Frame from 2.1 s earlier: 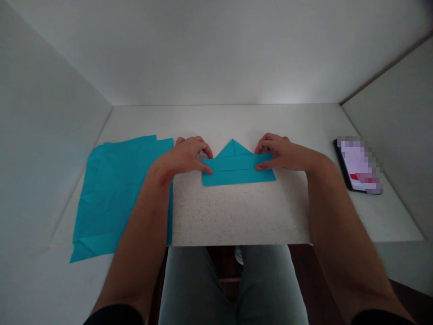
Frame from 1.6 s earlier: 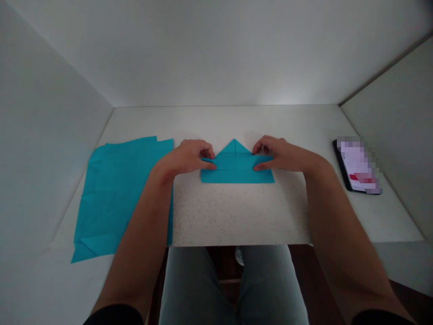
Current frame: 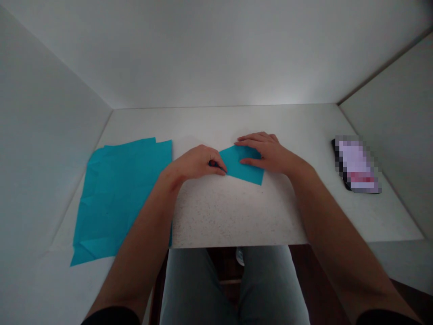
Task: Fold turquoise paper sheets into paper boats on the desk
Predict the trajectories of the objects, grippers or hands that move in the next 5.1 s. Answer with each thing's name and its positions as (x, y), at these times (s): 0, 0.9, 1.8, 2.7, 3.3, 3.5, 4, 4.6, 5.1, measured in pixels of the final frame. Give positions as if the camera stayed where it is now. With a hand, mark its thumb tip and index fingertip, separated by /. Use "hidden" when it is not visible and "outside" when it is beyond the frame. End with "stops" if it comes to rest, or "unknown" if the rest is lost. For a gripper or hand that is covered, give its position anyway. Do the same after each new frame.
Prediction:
folded turquoise paper: (237, 162) (229, 150) (229, 152) (230, 149) (233, 152) (234, 151) (233, 152) (230, 156) (229, 153)
left hand: (225, 174)/(227, 173) (204, 147)/(204, 147) (222, 156)/(212, 144) (232, 162)/(239, 154) (236, 166)/(242, 158) (235, 166)/(242, 159) (235, 168)/(242, 158) (209, 146)/(213, 134) (206, 149)/(206, 135)
right hand: (242, 160)/(233, 147) (245, 163)/(242, 153) (256, 157)/(248, 150) (254, 152)/(250, 151) (255, 160)/(255, 157) (252, 158)/(255, 156) (251, 157)/(256, 155) (253, 157)/(252, 150) (254, 156)/(251, 138)

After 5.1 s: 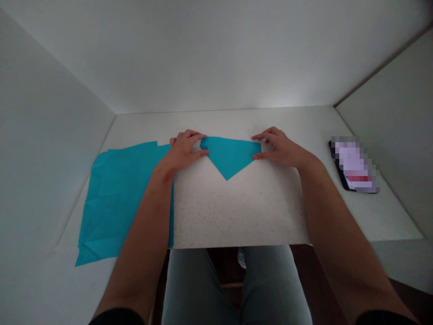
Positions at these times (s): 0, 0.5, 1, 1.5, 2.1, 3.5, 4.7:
folded turquoise paper: (229, 155) (233, 158) (234, 159) (234, 164) (235, 172) (238, 139) (236, 152)
left hand: (206, 151)/(206, 138) (211, 163)/(207, 146) (210, 157)/(209, 146) (208, 157)/(213, 154) (227, 165)/(228, 159) (222, 151)/(218, 149) (221, 167)/(221, 161)
right hand: (253, 157)/(250, 140) (253, 152)/(250, 140) (252, 152)/(248, 134) (254, 154)/(252, 153) (242, 162)/(233, 161) (256, 142)/(253, 143) (252, 152)/(255, 141)

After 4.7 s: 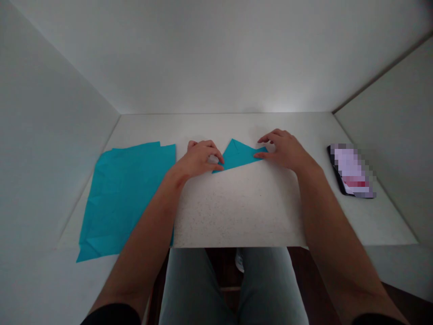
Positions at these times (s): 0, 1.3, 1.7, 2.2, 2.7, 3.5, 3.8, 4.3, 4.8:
folded turquoise paper: (237, 154) (234, 176) (235, 176) (234, 175) (232, 156) (233, 153) (233, 150) (238, 148) (238, 142)
left hand: (222, 169)/(222, 163) (236, 202)/(246, 166) (238, 202)/(246, 167) (234, 201)/(245, 167) (219, 171)/(220, 152) (217, 164)/(224, 157) (218, 162)/(224, 156) (225, 158)/(230, 147) (227, 152)/(234, 139)
right hand: (252, 155)/(255, 144) (245, 151)/(243, 152) (247, 153)/(246, 157) (249, 146)/(249, 146) (254, 148)/(251, 149) (249, 160)/(246, 155) (251, 156)/(245, 152) (254, 143)/(247, 141) (239, 147)/(248, 122)

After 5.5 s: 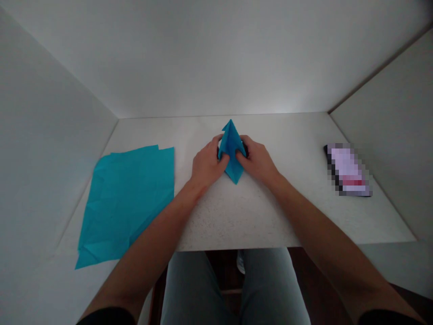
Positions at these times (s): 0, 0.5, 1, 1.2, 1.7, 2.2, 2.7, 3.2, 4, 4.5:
folded turquoise paper: (232, 150) (234, 154) (233, 161) (234, 161) (231, 146) (232, 157) (234, 160) (235, 164) (234, 168) (235, 169)
left hand: (222, 153)/(223, 135) (220, 152)/(227, 139) (220, 156)/(229, 139) (220, 156)/(231, 142) (220, 151)/(227, 136) (221, 140)/(226, 140) (236, 165)/(235, 149) (232, 169)/(234, 155) (235, 183)/(235, 155) (233, 183)/(235, 160)
right hand: (238, 152)/(233, 140) (244, 148)/(237, 142) (240, 152)/(230, 147) (241, 152)/(235, 143) (228, 162)/(226, 161) (234, 163)/(232, 164) (242, 165)/(249, 170) (239, 157)/(238, 156) (238, 183)/(237, 163) (242, 190)/(236, 164)

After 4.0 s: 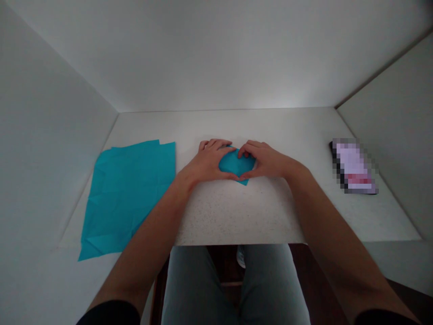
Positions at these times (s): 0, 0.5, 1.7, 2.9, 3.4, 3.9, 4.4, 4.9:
folded turquoise paper: (236, 164) (237, 165) (237, 165) (237, 167) (237, 167) (237, 140) (236, 157) (234, 158)
left hand: (236, 179)/(237, 151) (235, 179)/(237, 156) (226, 158)/(225, 160) (225, 172)/(227, 146) (228, 167)/(227, 147) (225, 146)/(225, 135) (232, 164)/(231, 156) (229, 166)/(222, 138)
right hand: (240, 179)/(238, 159) (243, 186)/(238, 160) (246, 157)/(248, 156) (245, 162)/(248, 154) (245, 163)/(249, 154) (249, 144)/(254, 143) (248, 157)/(243, 158) (246, 156)/(240, 139)

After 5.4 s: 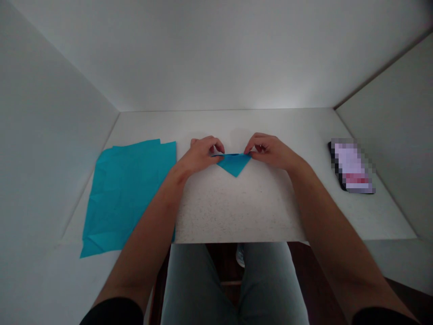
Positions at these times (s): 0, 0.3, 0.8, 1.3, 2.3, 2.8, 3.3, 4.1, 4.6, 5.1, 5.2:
folded turquoise paper: (234, 163) (235, 164) (234, 166) (234, 163) (238, 157) (245, 161) (238, 142) (231, 141) (232, 142) (230, 152) (230, 152)
left hand: (220, 158)/(222, 153) (224, 165)/(226, 160) (226, 164)/(222, 161) (215, 160)/(211, 159) (230, 161)/(225, 159) (239, 172)/(237, 164) (228, 150)/(232, 147) (241, 157)/(234, 130) (236, 149)/(230, 130) (234, 139)/(232, 146) (234, 138)/(232, 145)
right hand: (250, 156)/(246, 155) (249, 159)/(244, 160) (240, 165)/(233, 160) (248, 150)/(250, 151) (246, 146)/(242, 146) (245, 148)/(242, 139) (248, 135)/(243, 127) (237, 156)/(227, 144) (240, 143)/(240, 130) (236, 146)/(240, 148) (236, 146)/(240, 149)

